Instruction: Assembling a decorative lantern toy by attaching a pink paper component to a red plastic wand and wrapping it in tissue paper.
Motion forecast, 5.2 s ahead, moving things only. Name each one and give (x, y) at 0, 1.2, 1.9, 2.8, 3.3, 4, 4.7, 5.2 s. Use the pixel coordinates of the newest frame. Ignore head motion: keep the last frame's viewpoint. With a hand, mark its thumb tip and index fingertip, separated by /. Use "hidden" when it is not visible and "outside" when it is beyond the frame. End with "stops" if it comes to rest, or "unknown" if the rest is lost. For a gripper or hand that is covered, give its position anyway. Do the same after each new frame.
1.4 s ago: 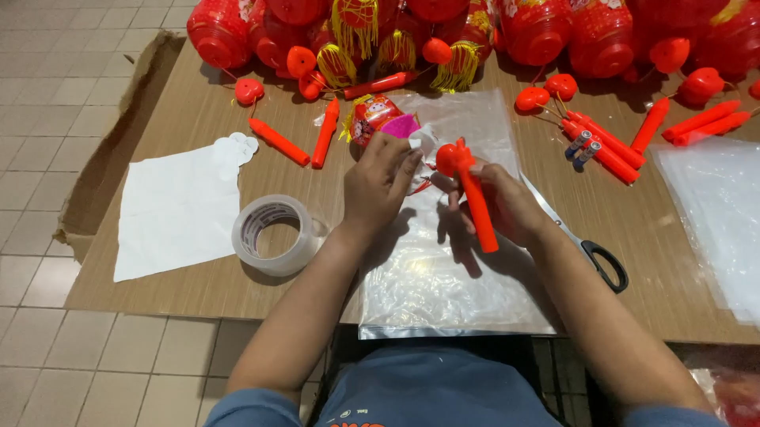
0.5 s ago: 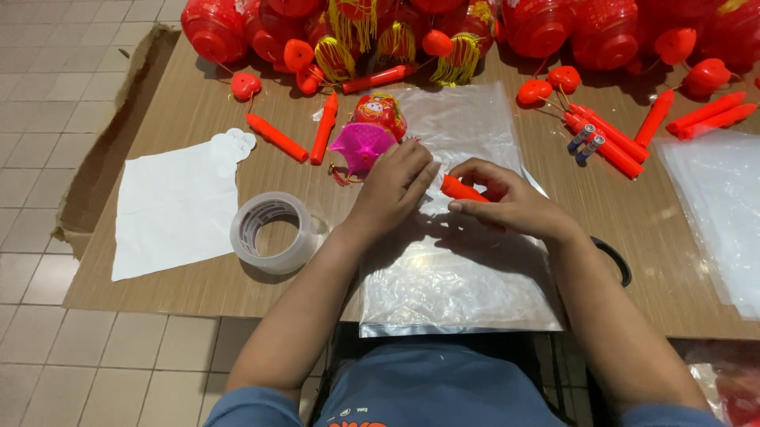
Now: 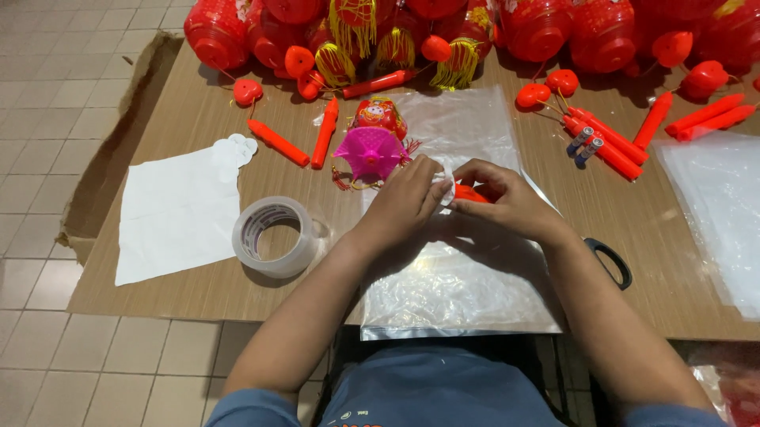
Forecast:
red plastic lantern wand: (476, 197) (521, 151) (498, 194) (509, 193) (503, 196) (486, 211) (489, 208) (494, 203)
small lantern with pink roof: (374, 141) (401, 129) (396, 162) (393, 152) (400, 144) (402, 146) (404, 148) (407, 157)
crumpled white tissue: (443, 181) (402, 153) (457, 164) (444, 158) (430, 173) (432, 171) (453, 168) (465, 181)
left hand: (448, 185)/(441, 176) (387, 146)/(396, 149) (467, 190)/(474, 165) (454, 180)/(457, 158) (437, 171)/(435, 151) (436, 168)/(435, 163) (446, 184)/(451, 172) (462, 200)/(473, 193)
right hand: (449, 204)/(445, 180) (486, 150)/(492, 133) (489, 163)/(470, 147) (495, 156)/(462, 143) (489, 162)/(454, 148) (454, 208)/(448, 162) (466, 183)/(463, 156) (478, 158)/(464, 145)

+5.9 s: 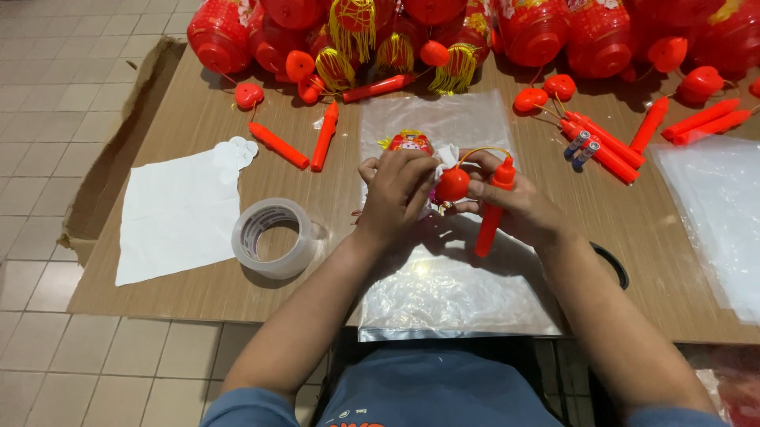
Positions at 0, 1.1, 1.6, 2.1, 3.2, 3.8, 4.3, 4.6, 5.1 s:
red plastic lantern wand: (494, 209) (495, 199) (480, 211) stops
crumpled white tissue: (441, 166) (444, 168) (447, 172) (435, 168) (420, 186) (442, 163) (436, 162) (448, 171) (452, 180)
left hand: (435, 177)/(438, 163) (448, 184)/(445, 178) (446, 188)/(443, 178) (440, 172)/(434, 167) (427, 168)/(423, 156) (444, 179)/(447, 162) (438, 180)/(438, 166) (449, 186)/(452, 172) (451, 193)/(457, 181)
right hand: (471, 184)/(454, 156) (479, 165)/(471, 143) (456, 188)/(448, 161) (450, 214)/(449, 155) (458, 170)/(443, 164) (450, 186)/(436, 168) (452, 180)/(441, 164) (460, 194)/(463, 180) (456, 197)/(458, 172)

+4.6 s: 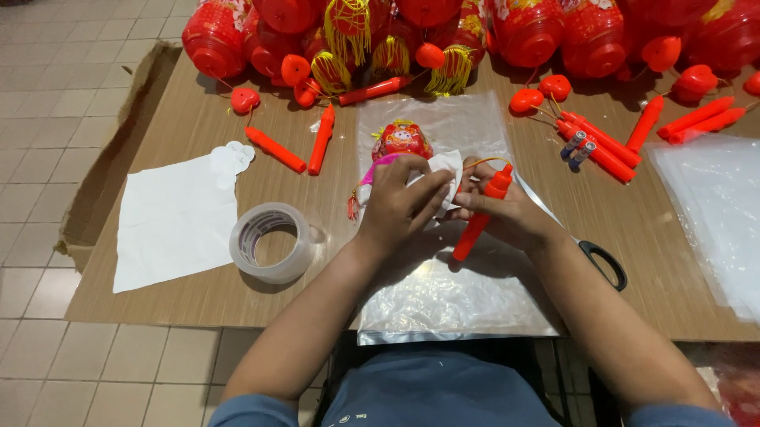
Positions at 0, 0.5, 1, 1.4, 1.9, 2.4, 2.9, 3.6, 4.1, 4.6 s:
small lantern with pink roof: (398, 149) (399, 152) (407, 152) (409, 148) (410, 144) stops
crumpled white tissue: (445, 174) (450, 183) (440, 196) (432, 201) (426, 196) (441, 199) (429, 202) (450, 219) (433, 213) (445, 216)
left hand: (447, 189)/(449, 175) (449, 196)/(454, 185) (445, 190)/(449, 181) (441, 185)/(439, 177) (431, 173)/(433, 162) (444, 186)/(443, 177) (429, 168)/(428, 163) (449, 190)/(443, 187) (431, 173)/(425, 169) (452, 191)/(447, 177)
right hand: (458, 197)/(461, 183) (454, 200)/(456, 175) (471, 168)/(452, 156) (480, 165)/(450, 153) (459, 195)/(440, 159) (446, 195)/(436, 160) (453, 199)/(443, 154) (456, 186)/(451, 141) (447, 216)/(435, 164) (457, 194)/(446, 148)

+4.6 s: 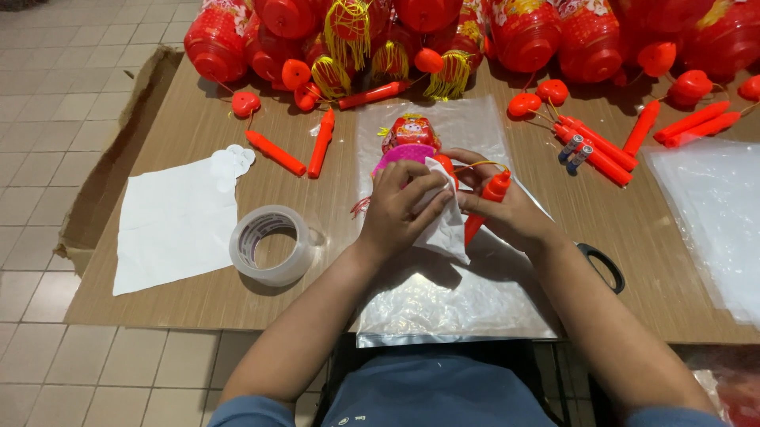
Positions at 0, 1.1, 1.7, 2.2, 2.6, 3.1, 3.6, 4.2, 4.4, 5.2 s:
red plastic lantern wand: (482, 210) (484, 215) (477, 223) (508, 273) stops
small lantern with pink roof: (408, 145) (415, 147) (415, 156) (416, 160) (422, 163) (437, 168) (445, 186) (445, 182) (440, 175) (444, 174)
crumpled white tissue: (443, 218) (440, 185) (397, 187) (389, 179) (399, 195) (393, 183) (412, 208) (417, 218) (416, 213) (427, 212)
left hand: (450, 194)/(445, 180) (449, 193)/(448, 177) (380, 155)/(378, 151) (364, 150)/(360, 146) (402, 158)/(398, 152) (384, 146)/(385, 144) (432, 179)/(422, 164) (427, 180)/(423, 174) (416, 165)/(416, 168) (415, 165)/(405, 173)
right hand: (455, 197)/(444, 151) (461, 193)/(444, 160) (456, 199)/(440, 159) (450, 188)/(454, 178) (426, 201)/(429, 183) (448, 178)/(440, 173) (449, 185)/(446, 189) (447, 189)/(447, 191) (438, 202)/(441, 188) (446, 198)/(447, 172)

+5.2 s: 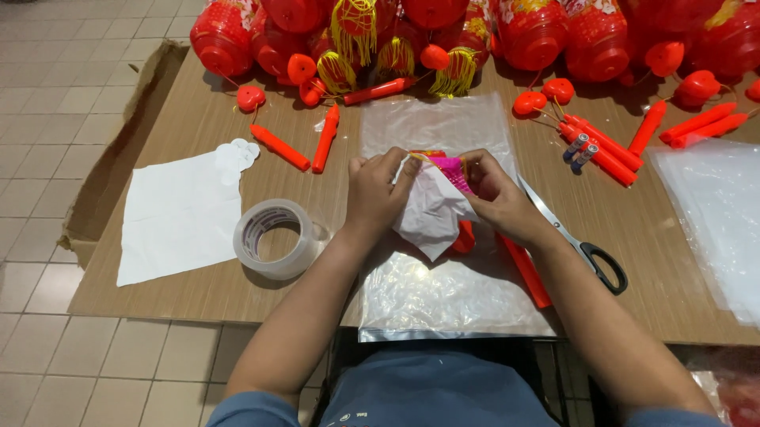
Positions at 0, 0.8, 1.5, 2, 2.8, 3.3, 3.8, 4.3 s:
small lantern with pink roof: (449, 170) (441, 166) (440, 167) (449, 156) (440, 177) (451, 191) (446, 193) (448, 184)
crumpled white tissue: (431, 208) (429, 208) (421, 209) (428, 197) (398, 158) (432, 154) (429, 173) (422, 181)
left hand: (419, 161)/(409, 168) (417, 159)/(416, 158) (380, 140)/(391, 145) (367, 143)/(350, 129) (388, 145)/(385, 150) (442, 182)/(436, 175) (435, 179)/(430, 166) (437, 188)/(432, 169)
right hand: (450, 193)/(452, 167) (439, 201)/(442, 187) (446, 208)/(450, 185) (452, 194)/(457, 173) (468, 167)/(456, 165) (468, 166)/(455, 163) (464, 167)/(448, 165) (457, 175)/(457, 174)

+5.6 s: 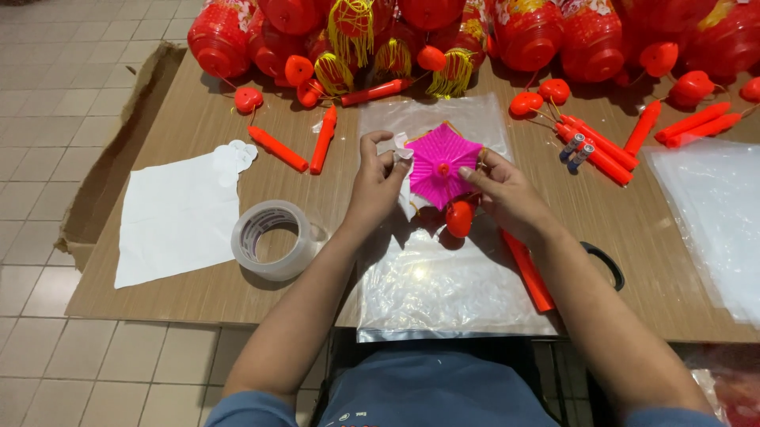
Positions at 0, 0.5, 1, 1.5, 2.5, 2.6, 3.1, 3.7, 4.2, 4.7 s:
crumpled white tissue: (405, 181) (411, 139) (416, 162) (404, 162) (414, 163) (412, 160) (423, 170) (409, 162) (402, 134) (419, 170)
left hand: (403, 164)/(389, 140) (415, 164)/(397, 134) (428, 182)/(419, 166) (411, 159)/(420, 159) (422, 174)/(425, 162) (417, 172)/(424, 160) (435, 188)/(434, 171) (419, 167)/(420, 162) (412, 161)/(410, 145) (437, 186)/(425, 169)
right hand: (456, 169)/(455, 153) (464, 161)/(463, 160) (460, 170)/(456, 167) (458, 170)/(454, 167) (459, 170)/(453, 159) (460, 171)/(458, 157) (460, 172)/(456, 159) (461, 166)/(462, 155) (471, 157)/(470, 156) (459, 175)/(454, 170)

